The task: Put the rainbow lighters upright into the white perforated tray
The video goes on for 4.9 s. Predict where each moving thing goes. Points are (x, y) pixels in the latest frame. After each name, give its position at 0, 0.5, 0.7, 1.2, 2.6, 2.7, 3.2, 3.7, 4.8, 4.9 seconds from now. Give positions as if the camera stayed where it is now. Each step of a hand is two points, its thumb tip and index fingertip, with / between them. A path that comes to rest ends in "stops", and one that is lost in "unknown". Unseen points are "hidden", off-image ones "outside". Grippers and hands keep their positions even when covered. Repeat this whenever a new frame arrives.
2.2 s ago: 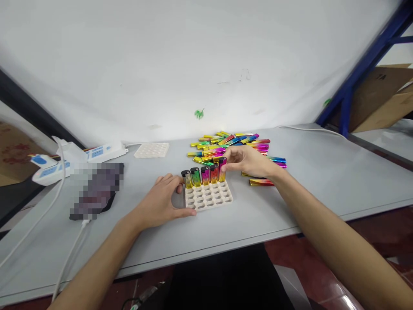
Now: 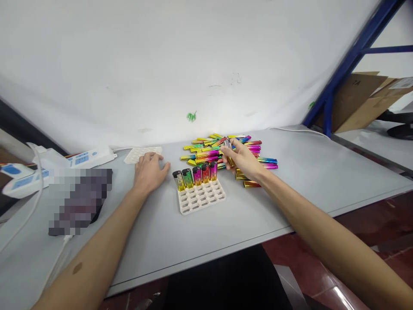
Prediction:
silver and gold lighter: (228, 151) (233, 152) (232, 152) (232, 152) (179, 187) stops
red and gold lighter: (252, 184) (252, 184) (252, 184) (252, 184) (252, 184) (252, 184) (255, 181) (273, 183) (242, 157) (242, 155)
left hand: (167, 162)/(162, 159) (171, 163)/(170, 160) (172, 164)/(171, 161) (172, 164)/(171, 161) (171, 165)/(171, 159) (171, 165)/(171, 159) (168, 164)/(169, 161) (166, 165)/(167, 165) stops
right hand: (219, 146)/(225, 149) (230, 141)/(236, 157) (229, 142)/(235, 158) (230, 141)/(234, 157) (181, 191)/(180, 184) (179, 190)/(180, 185) (252, 177)/(253, 177) (273, 178)/(274, 178) (238, 145)/(243, 163) (239, 143)/(243, 162)

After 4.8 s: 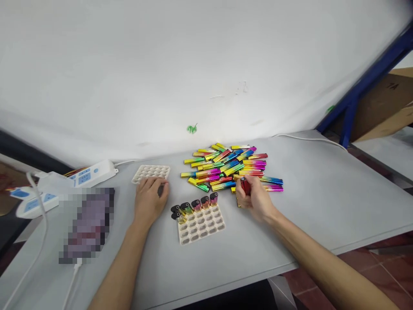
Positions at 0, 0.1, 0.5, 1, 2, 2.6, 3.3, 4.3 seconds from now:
red and gold lighter: (245, 187) (246, 184) (247, 185) (240, 186) (188, 220) (189, 215) stops
blue and gold lighter: (249, 204) (249, 204) (249, 204) (249, 204) (249, 204) (252, 201) (256, 196) hidden
right hand: (242, 173)/(246, 195) (243, 171)/(246, 194) (244, 171)/(247, 192) (235, 182)/(238, 185) (187, 224)/(190, 217) (219, 208)/(230, 215) (251, 196)/(253, 195) unknown

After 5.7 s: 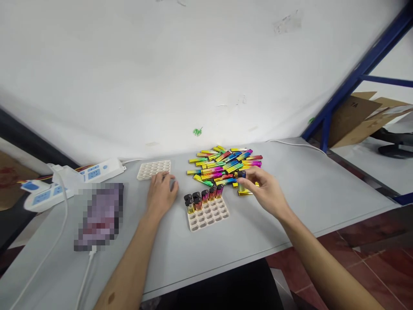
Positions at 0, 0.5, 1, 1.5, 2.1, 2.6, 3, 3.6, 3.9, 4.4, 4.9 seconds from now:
blue and gold lighter: (241, 180) (207, 202) stops
silver and gold lighter: (245, 193) (245, 193) (245, 193) (249, 191) (256, 183) (246, 175) (243, 177) (242, 180) (234, 186) (218, 200) (213, 200)
left hand: (175, 182)/(175, 179) (176, 182)/(175, 179) (176, 183)/(175, 179) (176, 182)/(174, 178) (176, 183)/(174, 181) (178, 182)/(175, 183) (179, 182)/(176, 183) (178, 182)/(175, 184) (179, 183)/(177, 186) (181, 185)/(180, 189) (182, 186)/(181, 190)
right hand: (238, 179)/(243, 180) (206, 205)/(208, 199) (205, 204)/(209, 202) (257, 194)/(256, 191) (257, 170)/(252, 176) (243, 166)/(245, 183) (241, 169)/(244, 186) (241, 169)/(237, 186) (232, 180)/(233, 185) (218, 203)/(218, 197) (212, 202)/(213, 198)

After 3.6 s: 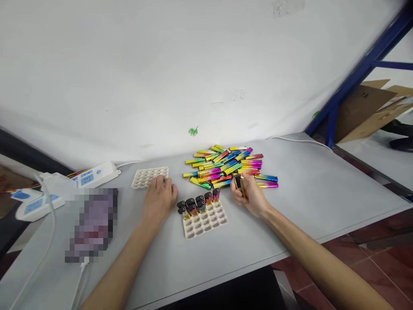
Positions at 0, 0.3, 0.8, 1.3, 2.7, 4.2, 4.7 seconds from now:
silver and gold lighter: (239, 184) (230, 192) (213, 209) (209, 206) stops
silver and gold lighter: hidden hidden hidden hidden (231, 169) (236, 178) (239, 178)
left hand: (174, 186)/(171, 187) (175, 187)/(173, 190) (177, 189)/(177, 192) (178, 189)/(178, 193) (166, 194)/(179, 190) (171, 186)/(170, 180) (171, 186)/(170, 180)
right hand: (239, 172)/(235, 190) (230, 184)/(230, 189) (214, 210)/(214, 203) (208, 207)/(210, 203) (227, 167)/(226, 168) (237, 167)/(234, 187) (238, 166)/(242, 186)

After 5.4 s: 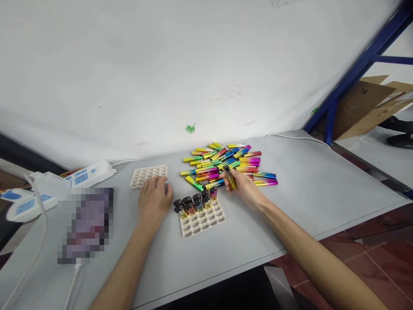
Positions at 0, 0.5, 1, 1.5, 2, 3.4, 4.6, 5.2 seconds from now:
silver and gold lighter: (230, 178) (219, 194) (216, 198) stops
magenta and gold lighter: hidden hidden hidden hidden (223, 180) (240, 175) (235, 177) (209, 210)
right hand: (231, 168)/(226, 181) (222, 193)/(226, 193) (219, 201)/(221, 196) (223, 177)/(220, 175) (219, 181)/(219, 177) (239, 161)/(239, 182) (236, 166)/(230, 181) (203, 226)/(206, 210)

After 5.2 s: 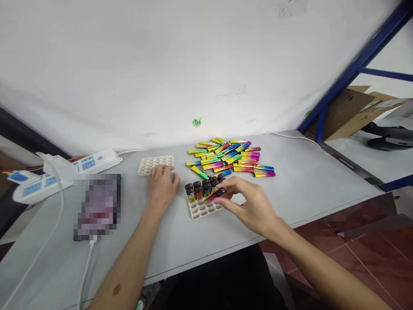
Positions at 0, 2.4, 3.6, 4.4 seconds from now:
magenta and gold lighter: (215, 195) (191, 202) stops
crimson and gold lighter: hidden (234, 156) (241, 162) (243, 173)
right hand: (216, 201)/(217, 189) (233, 155)/(231, 158) (239, 153)/(240, 168) (243, 169)/(245, 164)

